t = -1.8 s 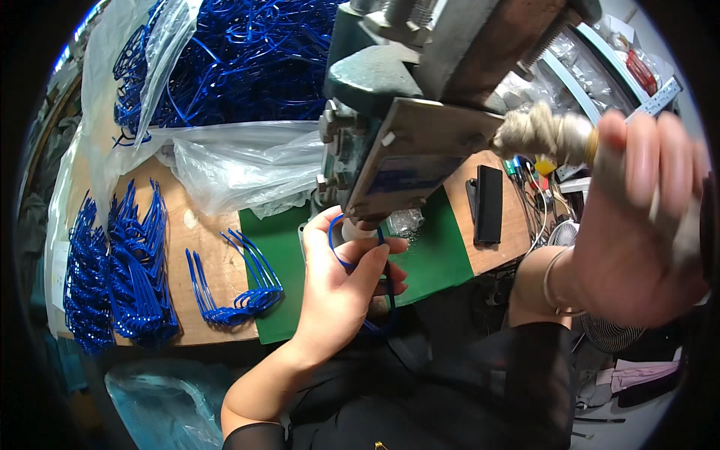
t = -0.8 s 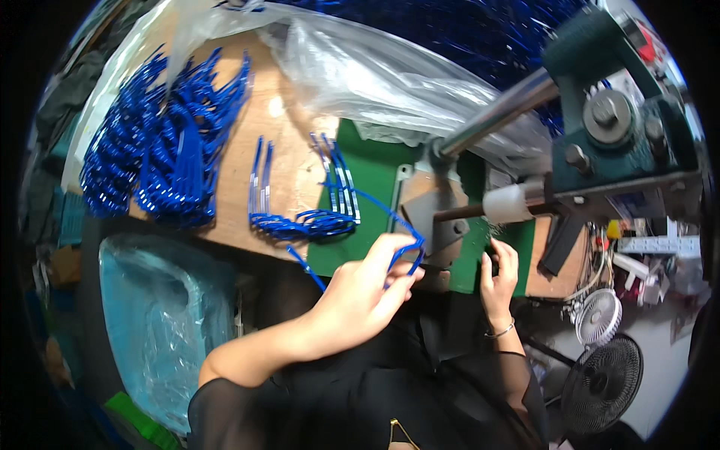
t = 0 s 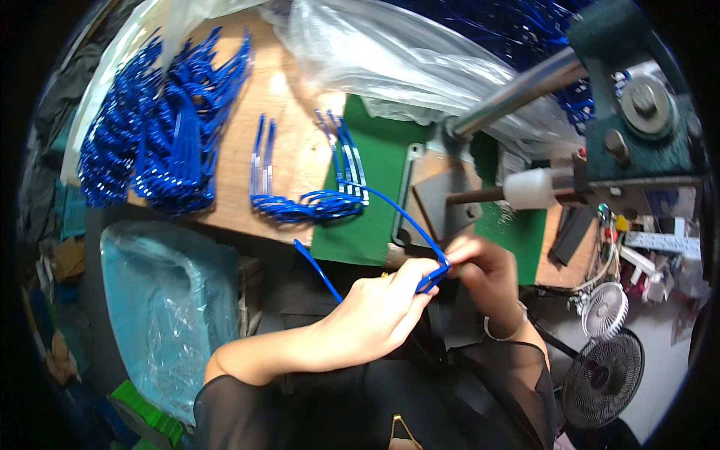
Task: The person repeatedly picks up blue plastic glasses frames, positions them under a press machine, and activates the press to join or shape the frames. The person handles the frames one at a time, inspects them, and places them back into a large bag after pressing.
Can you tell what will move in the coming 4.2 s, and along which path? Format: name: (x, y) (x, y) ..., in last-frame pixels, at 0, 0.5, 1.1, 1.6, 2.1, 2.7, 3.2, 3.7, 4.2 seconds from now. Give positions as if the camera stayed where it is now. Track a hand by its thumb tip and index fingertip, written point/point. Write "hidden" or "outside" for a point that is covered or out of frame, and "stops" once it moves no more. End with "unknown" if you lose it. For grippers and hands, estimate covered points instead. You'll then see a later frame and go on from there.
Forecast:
blue plastic glasses frame: (428, 279) (315, 207) hidden hidden hidden hidden hidden hidden hidden
small stack of blue glasses frames: (308, 202) (304, 193) (155, 138) hidden hidden hidden hidden hidden hidden
blue plastic glasses frame: hidden hidden hidden hidden hidden outside outside (408, 147) (428, 189)
left hand: (429, 299)/(435, 263) (327, 214)/(326, 206) (159, 169)/(160, 144) (420, 77)/(421, 57) outside outside outside/(410, 29) (420, 215)/(378, 134) (447, 279)/(418, 180)
right hand: (449, 272)/(446, 256) (496, 237)/(496, 240) (492, 240)/(491, 239) (494, 244)/(494, 243) (495, 247)/(496, 246) (495, 247)/(496, 245) (494, 247)/(498, 239) (516, 235)/(519, 230) (496, 236)/(499, 236)

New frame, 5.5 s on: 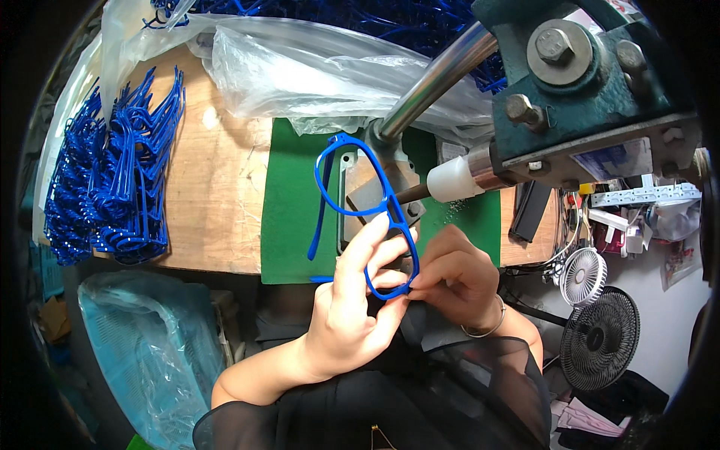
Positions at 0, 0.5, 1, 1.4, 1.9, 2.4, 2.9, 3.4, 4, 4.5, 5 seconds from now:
blue plastic glasses frame: (377, 214) (377, 218) (382, 218) (392, 220) (379, 186) (429, 123) (443, 121) (351, 183) (373, 263) (399, 295) (393, 309)
left hand: (397, 295)/(374, 212) (402, 299)/(370, 211) (412, 304)/(382, 219) (407, 306)/(384, 220) (421, 282)/(381, 178) (474, 202)/(433, 122) (477, 203)/(455, 120) (401, 267)/(344, 164) (332, 226)/(365, 247) (414, 311)/(416, 263) (407, 332)/(411, 283)
right hand: (404, 295)/(413, 283) (407, 292)/(416, 281) (412, 303)/(417, 286) (413, 301)/(420, 287) (482, 249)/(462, 242) unknown

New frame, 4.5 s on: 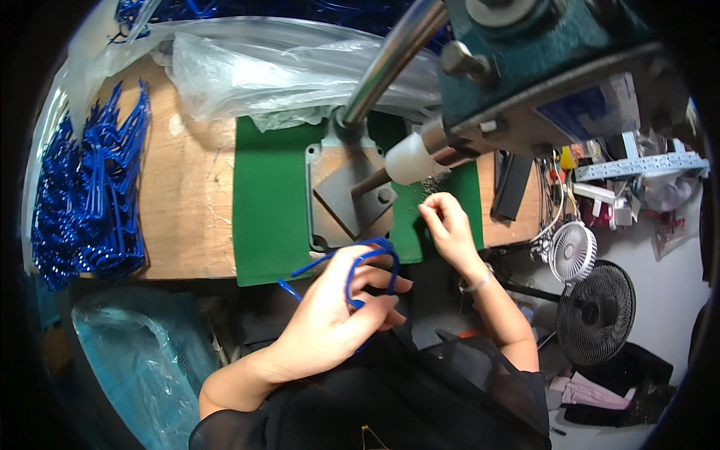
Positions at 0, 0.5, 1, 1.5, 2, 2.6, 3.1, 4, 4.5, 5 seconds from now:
blue plastic glasses frame: (371, 287) (363, 304) (372, 307) (371, 308) (375, 310) (384, 225) (417, 227) (346, 232) (210, 236) (215, 245)
left hand: (388, 303)/(387, 252) (383, 325)/(383, 273) (390, 334)/(389, 278) (391, 334)/(388, 280) (393, 336)/(392, 282) (413, 206)/(385, 151) (429, 192)/(405, 149) (373, 209)/(363, 162) (238, 233)/(233, 199) (337, 3)/outside
right hand: (419, 210)/(424, 209) (385, 280)/(390, 274) (390, 286)/(395, 273) (386, 285)/(390, 272) (397, 297)/(377, 258) (402, 240)/(389, 226) unknown

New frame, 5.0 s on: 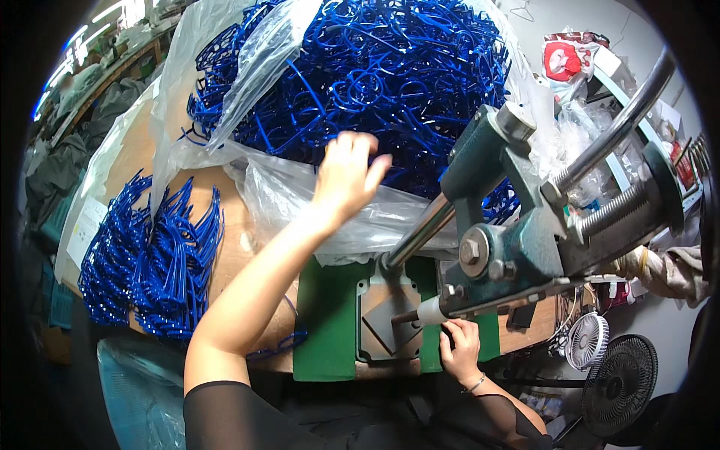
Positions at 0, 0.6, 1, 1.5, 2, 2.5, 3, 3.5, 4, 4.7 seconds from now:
blue plastic glasses frame: hidden (352, 77) (330, 127) (302, 316) (328, 298) (368, 321) (393, 333) (383, 331) (388, 331) (391, 330)
left hand: (383, 161)/(371, 148) (355, 89)/(341, 62) (353, 118)/(338, 123) (304, 299)/(307, 282) (330, 333)/(313, 306) (401, 375)/(364, 314) (412, 391)/(392, 332) (402, 388)/(380, 329) (406, 390)/(383, 330) (411, 389)/(386, 328)
right hand: (444, 334)/(445, 322) (443, 335)/(445, 325) (445, 332)/(446, 324) (437, 342)/(444, 323) (449, 329)/(451, 330) (446, 332)/(449, 331) (427, 378)/(433, 371) (407, 387)/(413, 378) (408, 384)/(414, 375) (412, 376)/(418, 373)

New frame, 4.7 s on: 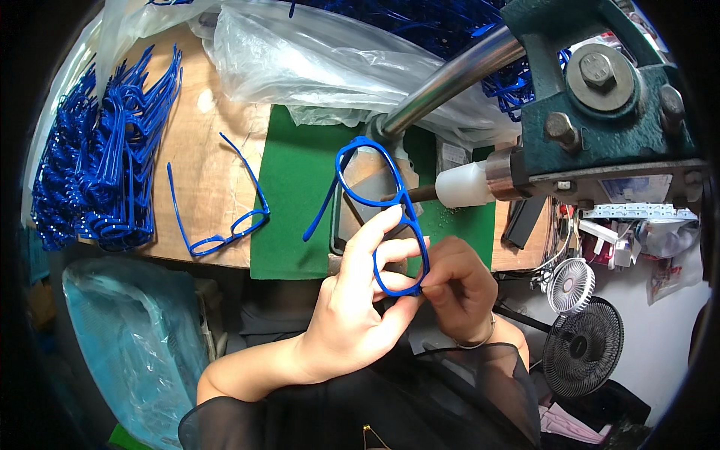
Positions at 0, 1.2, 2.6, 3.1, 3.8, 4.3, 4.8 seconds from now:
blue plastic glasses frame: (390, 211) (442, 122) (390, 236) (390, 305) (394, 311) (396, 314) (391, 317)
left hand: (408, 301)/(386, 206) (481, 212)/(452, 111) (421, 302)/(391, 212) (404, 323)/(407, 276) (404, 335)/(409, 284) stops

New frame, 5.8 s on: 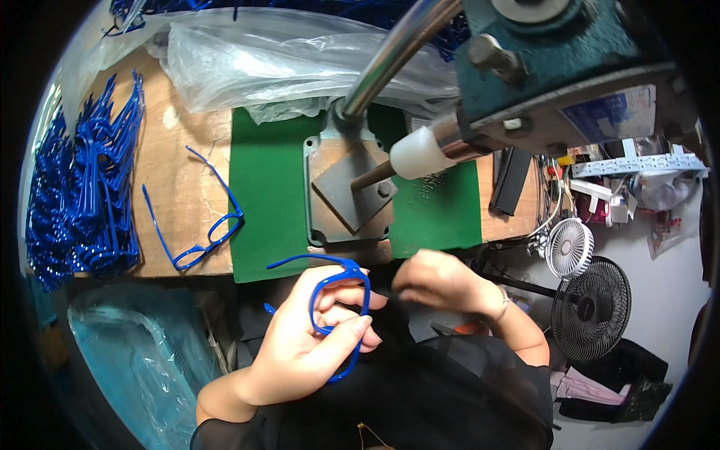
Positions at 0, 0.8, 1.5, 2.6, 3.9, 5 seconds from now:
blue plastic glasses frame: (341, 322) (370, 310) (369, 302) (377, 300) (383, 219) (400, 211)
left hand: (363, 320)/(355, 271) (384, 315)/(382, 267) (390, 321)/(384, 270) (394, 323)/(386, 274) (424, 194)/(393, 146) (417, 186)/(383, 139)
right hand: (405, 296)/(405, 289) (401, 264)/(405, 261) (385, 281)/(391, 268) (391, 283)/(397, 271) (414, 233)/(400, 215) unknown

